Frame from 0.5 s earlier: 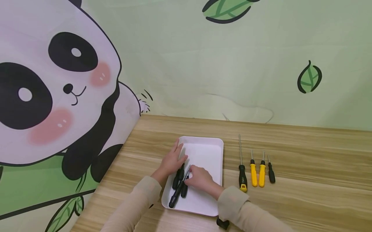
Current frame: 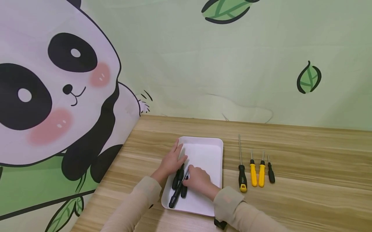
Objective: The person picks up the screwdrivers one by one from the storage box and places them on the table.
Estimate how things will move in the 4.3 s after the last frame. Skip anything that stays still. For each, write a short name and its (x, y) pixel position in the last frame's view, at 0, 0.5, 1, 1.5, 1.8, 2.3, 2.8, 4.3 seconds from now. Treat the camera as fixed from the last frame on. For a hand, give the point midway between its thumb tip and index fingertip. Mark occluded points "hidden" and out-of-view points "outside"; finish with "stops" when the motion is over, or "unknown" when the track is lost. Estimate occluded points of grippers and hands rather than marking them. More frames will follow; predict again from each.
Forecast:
small black screwdriver: (185, 188) (186, 192) (193, 198) (195, 193) (197, 190) (197, 181) (198, 177) (221, 171)
right hand: (185, 174) (184, 176) (186, 176) (188, 173) (191, 168) (192, 165) (192, 163) (215, 158)

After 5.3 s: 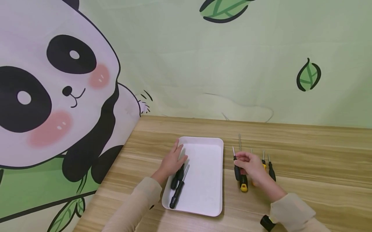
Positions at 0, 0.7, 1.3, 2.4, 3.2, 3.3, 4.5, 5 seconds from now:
small black screwdriver: (237, 168) (252, 163) (265, 163) (278, 169) stops
right hand: (229, 155) (243, 151) (255, 151) (268, 158) (268, 159) (268, 159) (271, 158) (272, 154)

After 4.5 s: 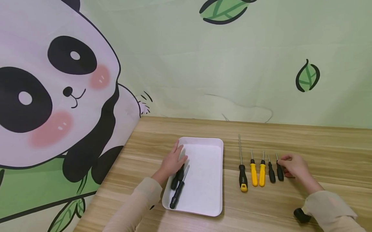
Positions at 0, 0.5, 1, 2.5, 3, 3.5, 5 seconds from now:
right hand: (270, 158) (272, 155) (268, 152) (226, 157) (216, 162) (208, 165) (187, 178)

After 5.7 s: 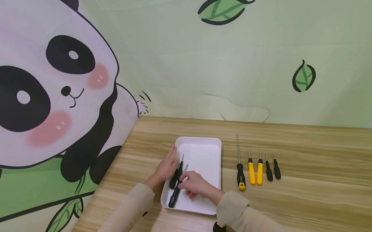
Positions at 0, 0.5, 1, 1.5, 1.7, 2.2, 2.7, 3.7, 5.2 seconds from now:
large black screwdriver: (178, 188) (178, 188) (178, 188) (179, 188) (180, 188) (183, 187) (184, 184) (189, 182) (203, 169)
right hand: (177, 179) (175, 180) (176, 181) (176, 181) (176, 182) (178, 182) (180, 180) (185, 175) (199, 163)

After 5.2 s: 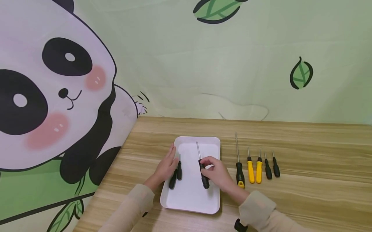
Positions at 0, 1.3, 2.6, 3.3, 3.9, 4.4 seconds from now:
large black screwdriver: (202, 168) (226, 160) (248, 154) (260, 153) (270, 156) (278, 158)
right hand: (198, 163) (219, 155) (240, 150) (251, 149) (260, 150) (268, 152)

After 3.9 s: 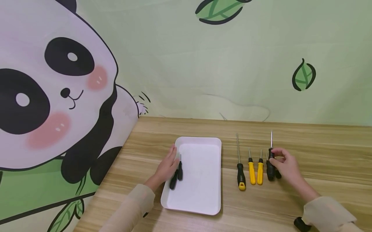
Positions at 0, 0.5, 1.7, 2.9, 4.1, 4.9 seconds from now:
large black screwdriver: (271, 157) (280, 159) (287, 165) (288, 167) (289, 167) (286, 162)
right hand: (262, 151) (270, 154) (277, 159) (277, 159) (279, 159) (269, 155)

